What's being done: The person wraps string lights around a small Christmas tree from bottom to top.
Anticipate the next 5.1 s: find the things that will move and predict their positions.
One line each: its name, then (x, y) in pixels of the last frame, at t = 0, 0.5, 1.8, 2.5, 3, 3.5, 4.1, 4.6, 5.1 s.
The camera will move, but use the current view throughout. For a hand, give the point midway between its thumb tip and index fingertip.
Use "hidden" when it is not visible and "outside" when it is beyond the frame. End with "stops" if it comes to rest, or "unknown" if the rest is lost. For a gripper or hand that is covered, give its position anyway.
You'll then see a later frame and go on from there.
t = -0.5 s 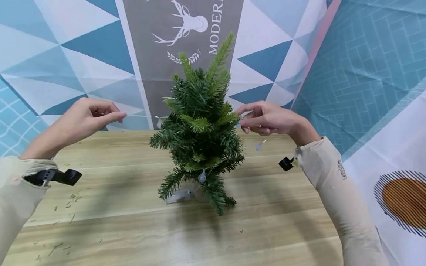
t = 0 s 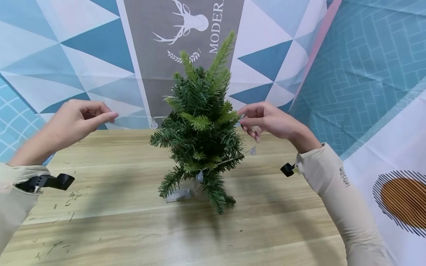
clear string lights: (153, 120) (144, 114) (120, 139) hidden hidden (135, 142) (150, 153) (153, 161) (136, 140)
left hand: (108, 119) (96, 110) (65, 139) unknown
right hand: (235, 119) (228, 105) (253, 125) (236, 174) (210, 197) (184, 211) (139, 211) (123, 200) unknown

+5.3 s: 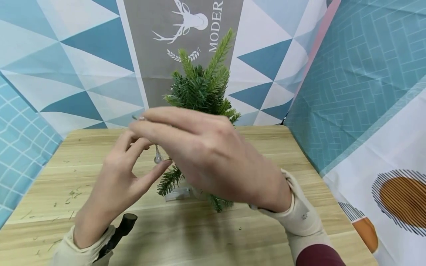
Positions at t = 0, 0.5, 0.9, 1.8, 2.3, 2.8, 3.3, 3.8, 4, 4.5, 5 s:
clear string lights: (157, 154) (169, 106) (189, 105) (218, 120) (216, 125) (215, 111) (220, 118) (214, 117) (212, 113) (209, 96) (204, 102)
small green Christmas tree: (201, 100) (201, 100) (201, 100) (206, 130) (206, 131) (205, 130) (206, 132) (202, 134) (201, 134) stops
left hand: (158, 148) (139, 129) (152, 125) (189, 151) (190, 157) (187, 160) (164, 149) (150, 140) stops
right hand: (149, 130) (196, 93) (227, 91) (270, 128) (267, 137) (255, 91) (254, 118) (238, 111) (238, 97) (239, 58) (208, 57)

